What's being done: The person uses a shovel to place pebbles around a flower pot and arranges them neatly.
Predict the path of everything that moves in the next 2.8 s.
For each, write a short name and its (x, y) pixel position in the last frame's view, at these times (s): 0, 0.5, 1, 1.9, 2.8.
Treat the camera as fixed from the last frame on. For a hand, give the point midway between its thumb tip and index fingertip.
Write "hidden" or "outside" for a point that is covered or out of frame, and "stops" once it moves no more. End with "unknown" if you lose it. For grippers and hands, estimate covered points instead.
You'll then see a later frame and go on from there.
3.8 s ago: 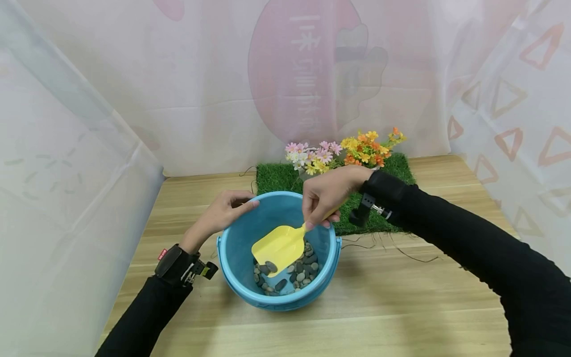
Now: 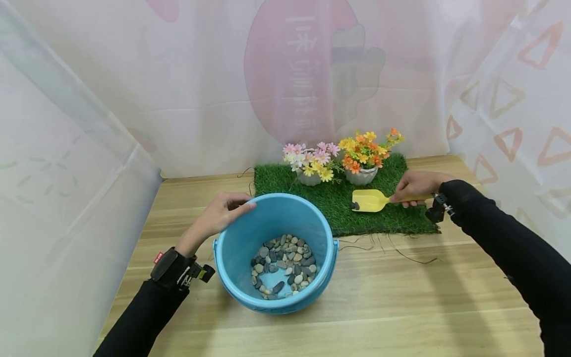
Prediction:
yellow shovel with wooden handle: (382, 200) (377, 197) (379, 195) (385, 191) (303, 218)
right hand: (387, 202) (382, 198) (385, 196) (392, 193) (320, 213)

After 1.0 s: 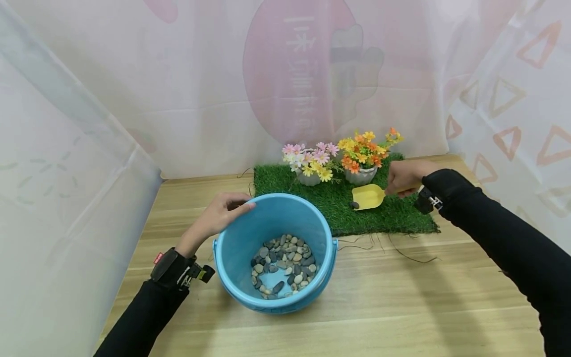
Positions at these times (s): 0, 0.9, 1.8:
yellow shovel with wooden handle: (378, 194) (384, 190) (302, 218)
right hand: (384, 195) (391, 192) (319, 212)

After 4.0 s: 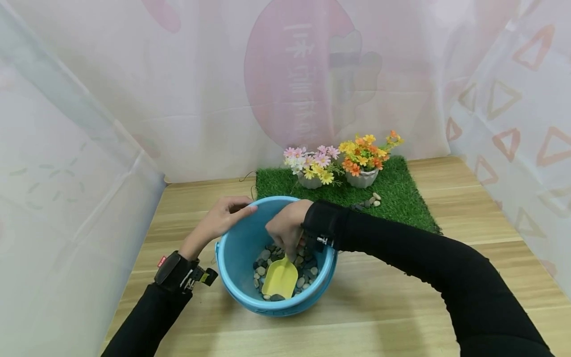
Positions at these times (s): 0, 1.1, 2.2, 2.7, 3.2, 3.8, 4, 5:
yellow shovel with wooden handle: (285, 267) (279, 264) (275, 259) (274, 258) (276, 259) (274, 257) stops
oblong dark gray pebble: (277, 297) (267, 297) (256, 293) (254, 291) (254, 292) (252, 292) (251, 292) (248, 290)
right hand: (286, 257) (284, 251) (283, 246) (282, 246) (285, 247) (282, 248) stops

